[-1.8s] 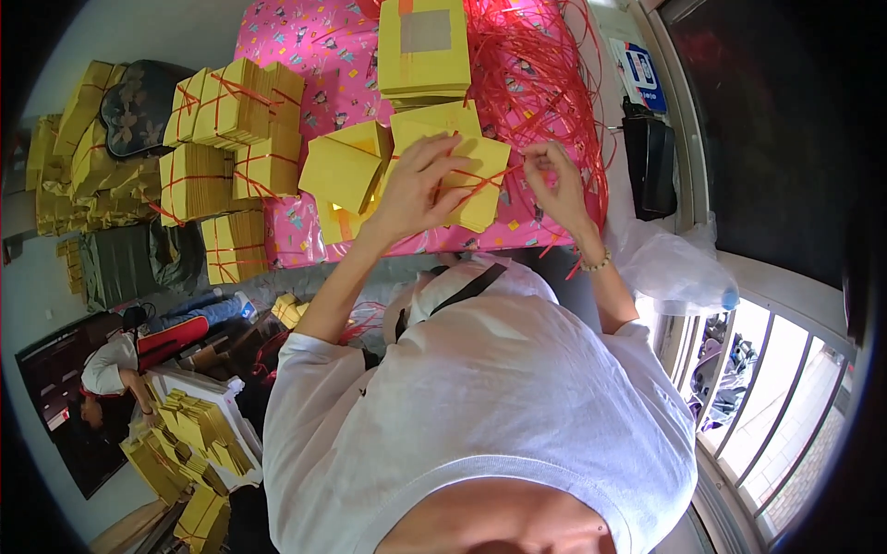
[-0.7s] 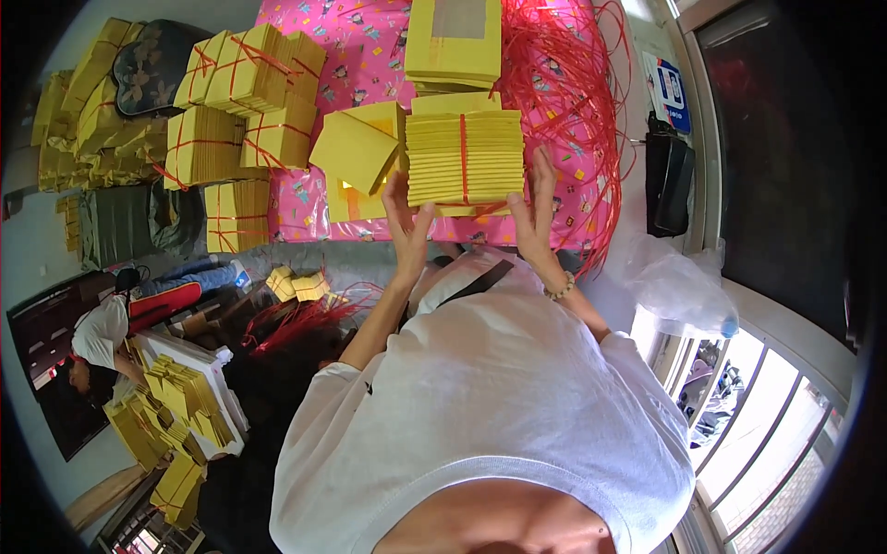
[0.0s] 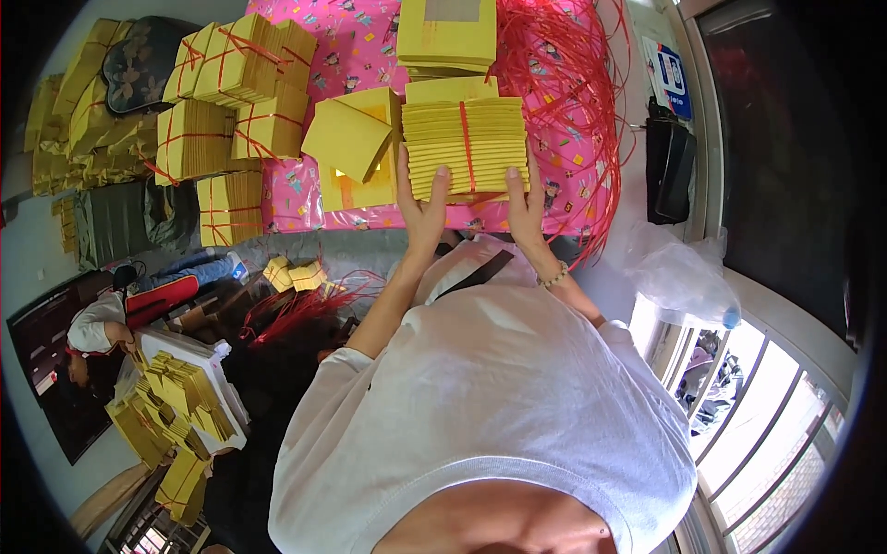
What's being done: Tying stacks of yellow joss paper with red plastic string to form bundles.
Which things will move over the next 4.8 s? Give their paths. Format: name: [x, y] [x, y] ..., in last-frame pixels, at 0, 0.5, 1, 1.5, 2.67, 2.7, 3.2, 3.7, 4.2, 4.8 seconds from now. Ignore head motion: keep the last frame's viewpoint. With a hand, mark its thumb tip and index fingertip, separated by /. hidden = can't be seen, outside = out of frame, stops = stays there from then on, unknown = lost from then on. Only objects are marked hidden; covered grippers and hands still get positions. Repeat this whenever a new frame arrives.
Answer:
yellow joss paper bundle tied with red string: [466, 145] [464, 143] [463, 144] [464, 143] [463, 143] [464, 144] [461, 142] [461, 125] [458, 136] [465, 145]
left hand: [443, 170]/[408, 147] [438, 150]/[408, 133] [439, 154]/[404, 134] [446, 165]/[408, 144] [429, 155]/[409, 143] [430, 156]/[408, 142] [411, 146]/[396, 136] [385, 153]/[391, 120] [413, 127]/[409, 122] [447, 188]/[407, 141]
right hand: [509, 168]/[526, 140] [502, 149]/[515, 126] [510, 151]/[520, 131] [508, 148]/[517, 130] [509, 167]/[523, 157] [510, 167]/[523, 156] [520, 144]/[524, 131] [496, 166]/[526, 119] [498, 136]/[512, 113] [500, 186]/[526, 139]

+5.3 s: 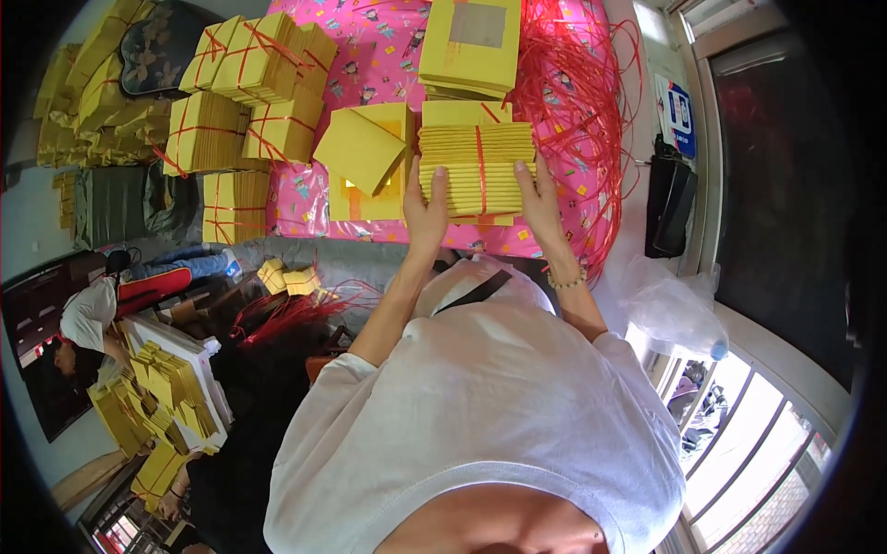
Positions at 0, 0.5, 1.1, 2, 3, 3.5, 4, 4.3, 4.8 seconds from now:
left hand: [441, 170]/[423, 154] [441, 171]/[420, 153] [447, 176]/[425, 155] [445, 148]/[417, 130] [428, 211]/[407, 191] [433, 214]/[421, 207] [435, 212]/[417, 200] [453, 202]/[412, 174] [455, 200]/[416, 171]

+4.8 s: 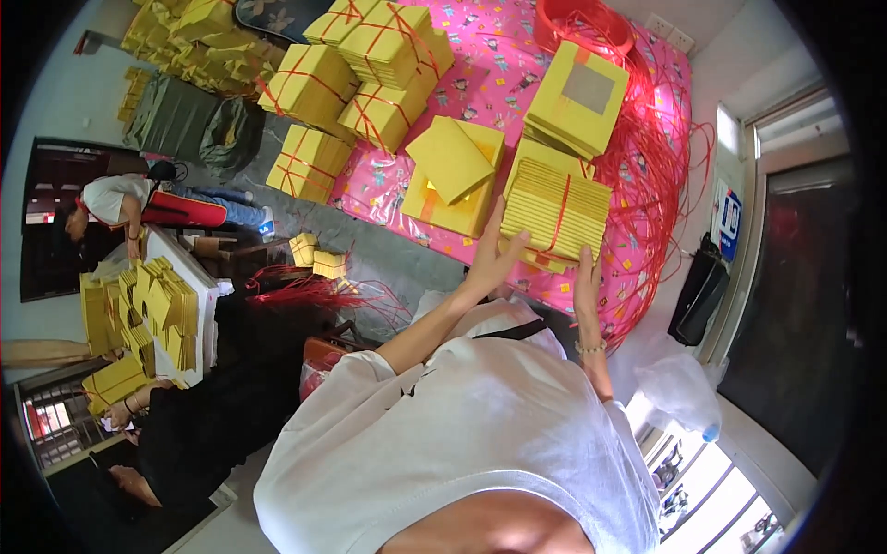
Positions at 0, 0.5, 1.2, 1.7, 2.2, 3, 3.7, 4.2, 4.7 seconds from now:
yellow joss paper bundle tied with red string: [556, 209] [551, 202] [536, 206] [544, 200] [544, 197] [545, 194] [540, 194] stops
left hand: [522, 234]/[495, 197] [529, 237]/[505, 181] [474, 212]/[492, 213] [515, 228]/[481, 191] [524, 214]/[485, 173] [529, 207]/[499, 155] [541, 157]/[539, 151] stops
right hand: [579, 248]/[588, 235] [567, 249]/[593, 220] [572, 212]/[573, 200] [600, 224]/[569, 208] [591, 227]/[547, 213] [604, 204]/[604, 197] [549, 197]/[577, 156] stops

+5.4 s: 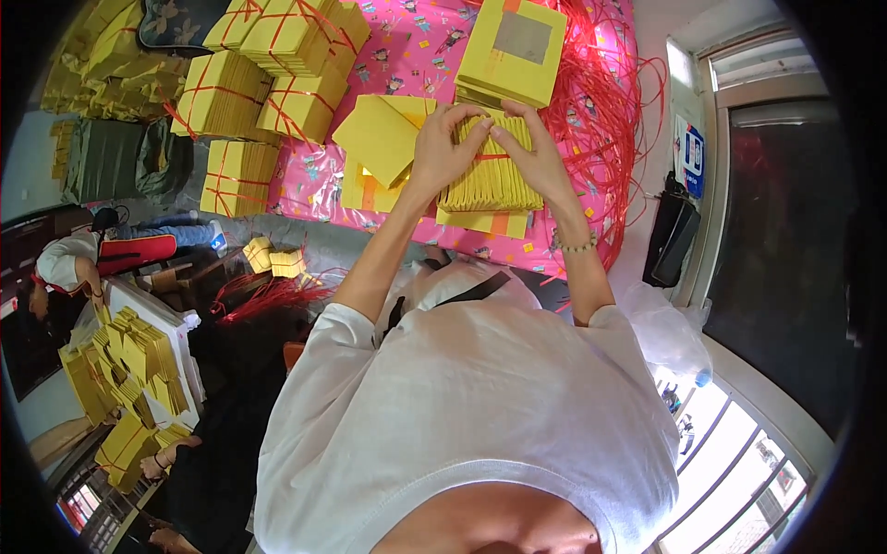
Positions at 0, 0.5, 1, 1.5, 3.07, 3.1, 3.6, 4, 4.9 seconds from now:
left hand: [486, 126]/[479, 115] [485, 127]/[479, 116] [489, 132]/[480, 119] [487, 130]/[484, 121] [455, 145]/[442, 124] [455, 144]/[442, 123] [444, 130]/[447, 115] [447, 134]/[452, 121] [451, 154]/[446, 147]
right hand: [497, 131]/[507, 104] [498, 126]/[505, 107] [496, 142]/[518, 105] [488, 166]/[523, 110] [510, 165]/[529, 132] [511, 164]/[528, 132] [517, 143]/[541, 108] [479, 146]/[494, 103] [547, 171]/[538, 159]

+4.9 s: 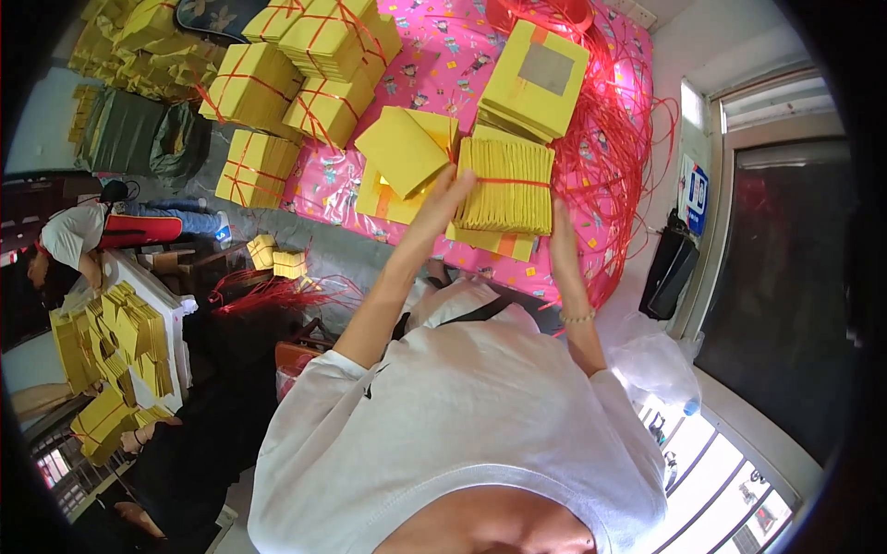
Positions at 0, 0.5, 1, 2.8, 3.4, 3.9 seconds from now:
yellow joss paper bundle tied with red string: [504, 184] [412, 158] [298, 117] [292, 100] stops
small packet of folded plain yellow paper: [402, 151] [402, 151] [402, 151] [406, 151] [369, 166] [331, 207]
left hand: [472, 174]/[467, 167] [376, 185]/[395, 163] [273, 169]/[299, 139] [374, 179]/[367, 169] [369, 183]/[360, 173] [328, 219]/[325, 211]
right hand: [560, 201]/[552, 189] [440, 180]/[458, 128] [453, 189]/[457, 160] [440, 157]/[450, 145] [404, 174]/[415, 168] [469, 203]/[483, 174]

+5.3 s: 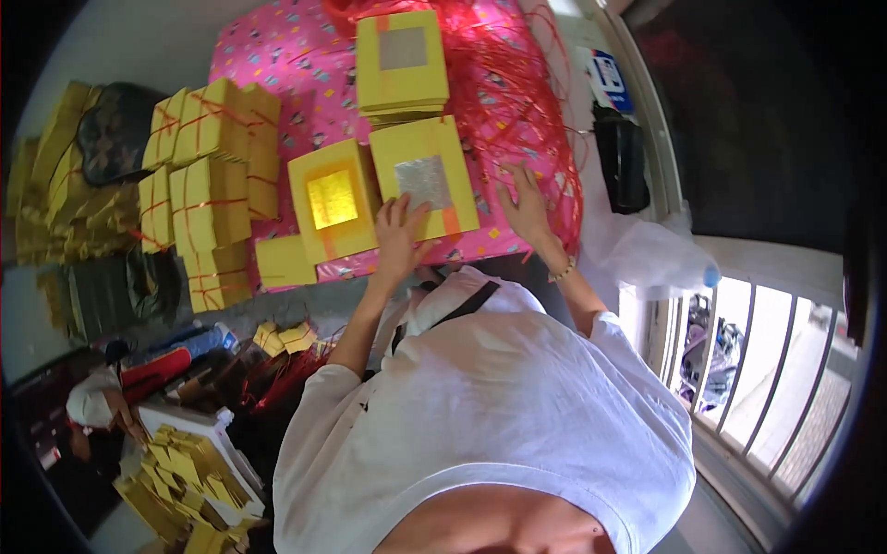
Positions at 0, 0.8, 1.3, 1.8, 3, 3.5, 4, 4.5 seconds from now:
left hand: [433, 241]/[424, 205] [440, 244]/[401, 192] [432, 244]/[402, 195] [433, 246]/[431, 218] [432, 231]/[425, 228] [413, 215]/[415, 198] [418, 207]/[415, 185] [419, 199]/[405, 174]
right hand: [495, 186]/[502, 160] [447, 158]/[452, 148] [458, 182]/[463, 168] [463, 233]/[460, 214] [461, 220]/[462, 216] [456, 191]/[463, 158] [438, 209]/[441, 160] [437, 205]/[438, 173]

